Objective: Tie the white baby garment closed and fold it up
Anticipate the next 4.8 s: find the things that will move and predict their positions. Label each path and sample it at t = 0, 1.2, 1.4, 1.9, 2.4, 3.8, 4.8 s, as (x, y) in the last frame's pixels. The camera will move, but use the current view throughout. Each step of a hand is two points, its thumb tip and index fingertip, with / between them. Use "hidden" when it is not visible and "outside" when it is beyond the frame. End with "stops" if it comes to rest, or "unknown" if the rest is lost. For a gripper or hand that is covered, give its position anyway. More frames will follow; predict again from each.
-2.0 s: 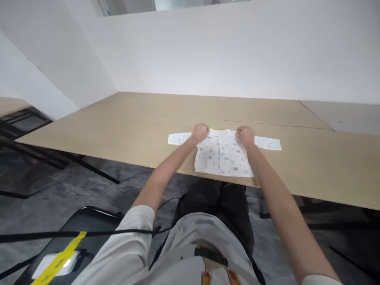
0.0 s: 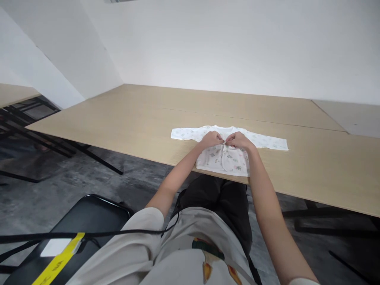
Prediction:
left hand: (223, 142)/(221, 142) (224, 144)/(222, 146) (225, 148)/(222, 149) (221, 153)/(223, 152) (222, 153)/(225, 152) (225, 134)/(226, 134) (224, 132)/(225, 133)
right hand: (226, 145)/(226, 144) (227, 139)/(230, 137) (225, 145)/(228, 146) (225, 155)/(228, 155) (225, 155)/(229, 154) (229, 134)/(228, 137) (227, 136)/(226, 136)

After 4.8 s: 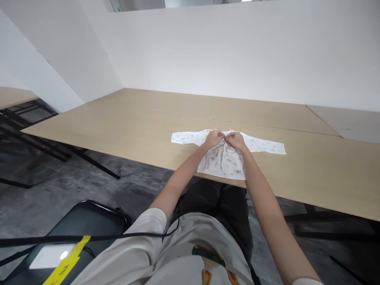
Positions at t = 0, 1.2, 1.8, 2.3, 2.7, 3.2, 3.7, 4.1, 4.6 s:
left hand: (223, 136)/(224, 137) (224, 144)/(227, 144) (222, 144)/(226, 142) (222, 144)/(225, 143) (221, 149)/(220, 153) (224, 158)/(226, 157) (225, 157)/(226, 155) (226, 155)/(226, 152) (224, 157)/(227, 154)
right hand: (226, 140)/(225, 139) (226, 146)/(227, 147) (226, 147)/(226, 147) (226, 147)/(228, 148) (220, 156)/(227, 157) (227, 157)/(231, 158) (227, 157)/(231, 158) (223, 158)/(228, 159) (225, 158)/(227, 159)

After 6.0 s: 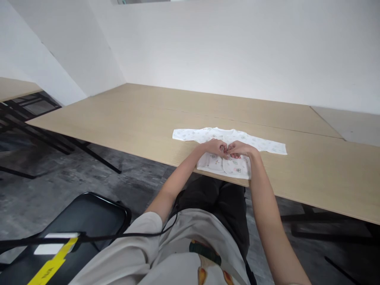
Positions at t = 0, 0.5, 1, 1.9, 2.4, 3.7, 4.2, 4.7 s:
white patterned baby garment: (225, 154) (225, 151) (225, 148) (230, 157) (227, 154) (229, 153) (229, 157) (228, 162)
left hand: (228, 160)/(224, 154) (206, 140)/(204, 128) (195, 124)/(191, 122) (172, 146)/(176, 147) (172, 143)/(175, 142) (170, 141)/(173, 141) (164, 146)/(171, 145) (169, 150)/(178, 149)
right hand: (224, 156)/(230, 156) (267, 142)/(265, 142) (286, 138)/(286, 137) (305, 178)/(307, 183) (297, 176)/(295, 179) (305, 174)/(310, 181) unknown

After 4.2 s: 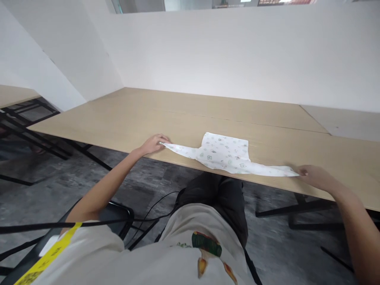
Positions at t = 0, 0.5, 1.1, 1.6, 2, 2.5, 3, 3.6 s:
white patterned baby garment: (225, 154) (224, 158) (222, 144) (224, 144) stops
left hand: (164, 145)/(170, 144) (169, 149)/(177, 148) (166, 139)/(175, 133) (178, 138)/(177, 136) (178, 137)/(176, 132) (177, 140)/(177, 130) (223, 134)/(226, 121) (195, 147)/(204, 145)

